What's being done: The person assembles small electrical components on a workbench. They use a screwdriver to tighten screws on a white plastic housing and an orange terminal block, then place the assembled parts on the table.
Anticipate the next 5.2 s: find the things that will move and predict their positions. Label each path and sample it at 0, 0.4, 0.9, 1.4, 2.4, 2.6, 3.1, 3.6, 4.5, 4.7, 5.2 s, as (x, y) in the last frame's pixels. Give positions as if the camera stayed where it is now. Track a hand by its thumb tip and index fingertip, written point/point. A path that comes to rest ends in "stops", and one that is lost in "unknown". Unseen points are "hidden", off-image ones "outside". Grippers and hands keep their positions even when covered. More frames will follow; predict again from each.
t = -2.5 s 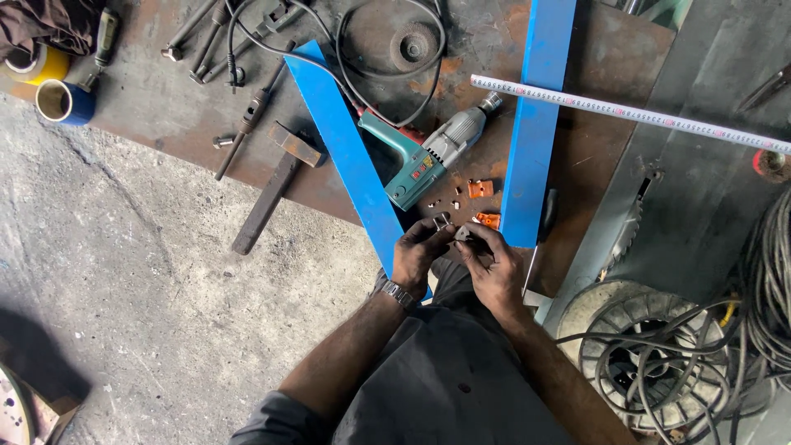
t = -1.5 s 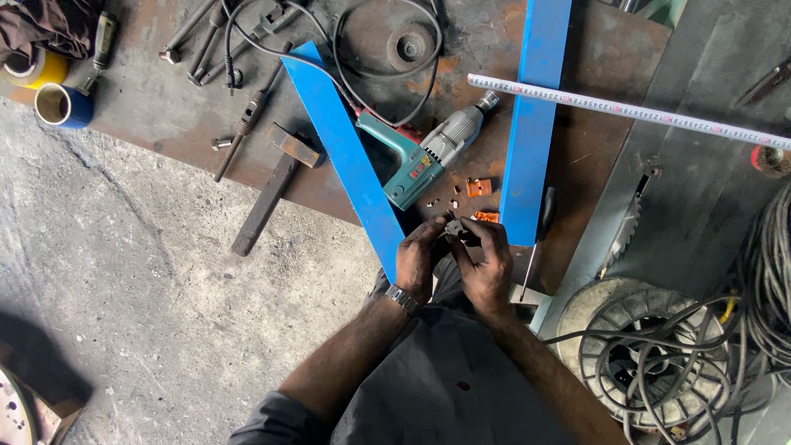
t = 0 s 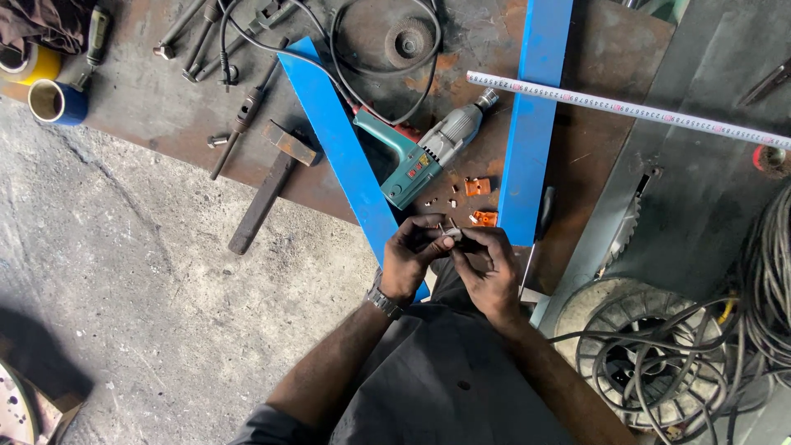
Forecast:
white plastic plug housing with pins: (451, 234) (419, 233) (416, 235) (424, 231) (464, 277) (479, 294) (476, 291) (470, 289) (476, 281) (471, 275) (421, 248)
left hand: (448, 241)/(441, 218) (421, 240)/(411, 227) (415, 241)/(403, 229) (422, 241)/(413, 223) (457, 308)/(467, 306) (459, 324)/(471, 323) (459, 333)/(466, 330) (455, 321)/(466, 321) (453, 311)/(465, 308) (451, 307)/(461, 303) (421, 258)/(406, 240)
right hand: (453, 252)/(466, 231) (472, 241)/(477, 234) (443, 226)/(445, 214) (456, 219)/(459, 212) (509, 265)/(503, 257) (500, 281)/(496, 273) (484, 295)/(488, 282) (486, 301)/(483, 284) (499, 285)/(496, 272) (512, 247)/(509, 243) (453, 220)/(456, 215)

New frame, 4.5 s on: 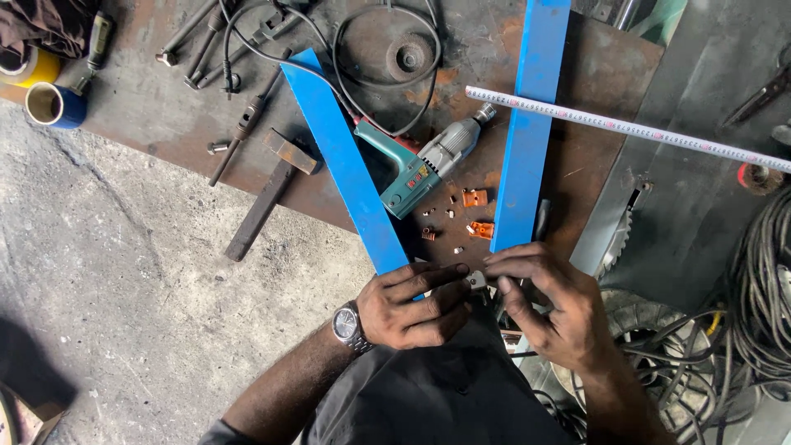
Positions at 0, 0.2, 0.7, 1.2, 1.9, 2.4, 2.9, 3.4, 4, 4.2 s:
white plastic plug housing with pins: (476, 281) (470, 275) (417, 250) (427, 234) (435, 228) (440, 236) (447, 239) (434, 237) stops
left hand: (453, 310)/(465, 308) (450, 307)/(461, 302) (417, 260)/(403, 241) (426, 242)/(412, 229) (433, 242)/(421, 222) (438, 250)/(424, 228) (440, 253)/(428, 229) (431, 249)/(425, 228) (432, 241)/(431, 222) (437, 248)/(430, 223)
right hand: (498, 285)/(495, 272) (510, 248)/(507, 244) (449, 222)/(452, 217) (439, 214)/(443, 206) (456, 232)/(468, 226) (446, 249)/(458, 238) (458, 246)/(465, 238) (486, 241)/(490, 237) (535, 216)/(554, 214) (543, 216)/(567, 210)

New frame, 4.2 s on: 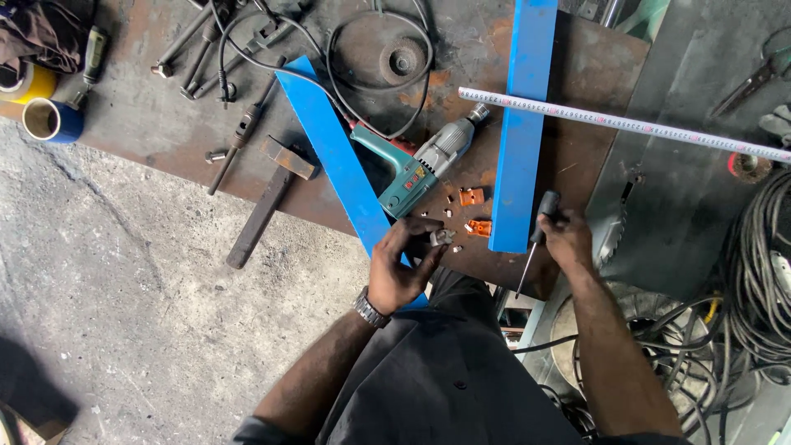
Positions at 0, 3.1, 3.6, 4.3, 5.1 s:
white plastic plug housing with pins: (441, 237) hidden (398, 322) (364, 259) (373, 272)
screwdriver with black and teal handle: (539, 230) (629, 290) (590, 293) (536, 287) (532, 267)
right hand: (542, 219)/(565, 213) (703, 166)/(629, 167) (633, 263)/(638, 233) (606, 295)/(591, 269) (616, 264)/(606, 282)

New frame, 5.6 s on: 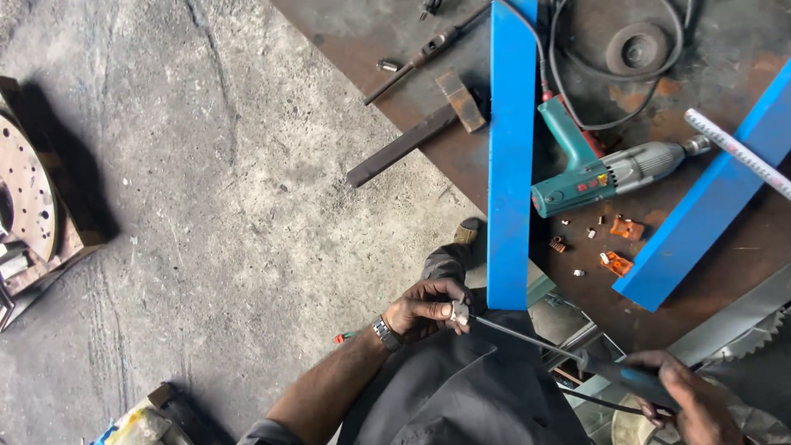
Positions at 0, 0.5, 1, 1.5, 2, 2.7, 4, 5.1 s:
white plastic plug housing with pins: (460, 314) (379, 360) (284, 349) (240, 326) (274, 305) (262, 281) (240, 294) (253, 276)
screwdriver with black and teal handle: (603, 370) (520, 404) (418, 365) (384, 351) (396, 305) (374, 296) (424, 250) (332, 280)
left hand: (447, 307)/(464, 299) (368, 355)/(383, 348) (271, 349)/(284, 343) (229, 327)/(248, 318) (265, 308)/(277, 299) (254, 284)/(264, 273) (228, 298)/(240, 291) (242, 281)/(253, 271)
right hand: (667, 367)/(637, 368) (555, 429)/(546, 405) (444, 371)/(445, 363) (407, 329)/(395, 348) (409, 295)/(405, 295) (383, 288)/(388, 292) (418, 237)/(420, 235) (319, 281)/(320, 275)

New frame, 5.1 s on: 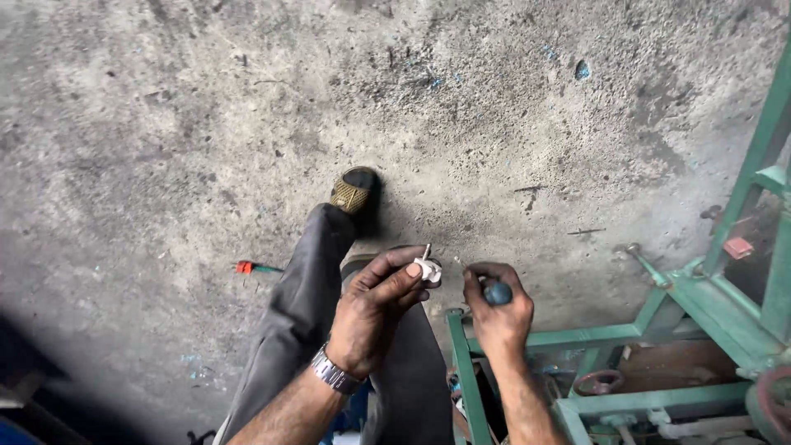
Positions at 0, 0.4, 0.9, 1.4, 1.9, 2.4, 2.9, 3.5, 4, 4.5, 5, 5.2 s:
white plastic plug housing with pins: (428, 271) outside outside outside outside outside outside outside outside outside outside outside
screwdriver with black and teal handle: (497, 294) outside outside hidden hidden hidden hidden hidden outside outside outside outside
small metal contact clip: (459, 261) outside outside outside outside outside outside outside outside outside hidden hidden
left hand: (408, 272)/(420, 253) outside/(492, 409) outside outside outside outside outside outside outside outside outside outside
right hand: (470, 277)/(476, 271) outside outside outside outside outside outside outside outside outside outside outside

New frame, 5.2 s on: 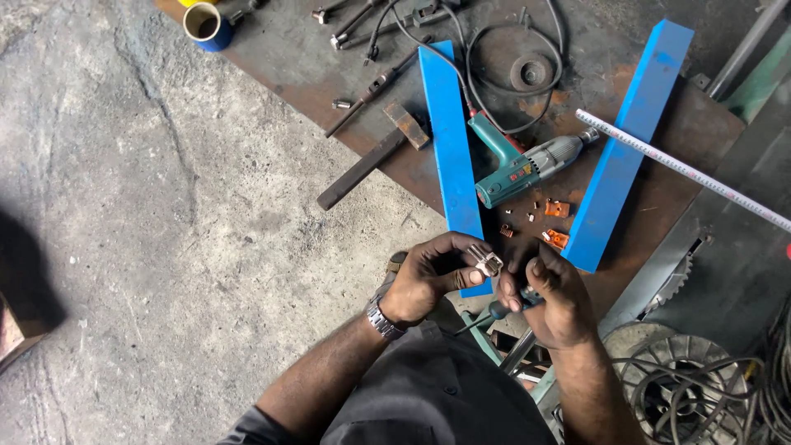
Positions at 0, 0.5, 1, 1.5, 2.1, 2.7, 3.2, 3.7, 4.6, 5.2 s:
white plastic plug housing with pins: (488, 263) (499, 238) (505, 237) (508, 229) (502, 230) (504, 232) (523, 232) (536, 232) (551, 230) (572, 228)
screwdriver with black and teal handle: (507, 305) (647, 324) (630, 255) (629, 242) (627, 226) stops
orange plug shell with terminals: (556, 239) (556, 239) (556, 239) (556, 239) (556, 239) (549, 236) (540, 236) (562, 227) (582, 225) (589, 208)
left hand: (479, 282)/(486, 255) (496, 241)/(499, 234) (504, 239)/(497, 229) (511, 230)/(501, 224) (504, 232)/(492, 225) (506, 236)/(498, 228) (524, 238)/(516, 228) (542, 237)/(529, 226) (549, 233)/(544, 221) (573, 231)/(571, 205)
right hand: (537, 270)/(516, 273) (654, 266)/(637, 286) (627, 209)/(624, 223) (569, 220)/(580, 214) (549, 229)/(561, 212) (532, 259)/(543, 233) (523, 259)/(538, 235) (534, 250)/(549, 225) (545, 248)/(564, 221) (559, 248)/(580, 219)

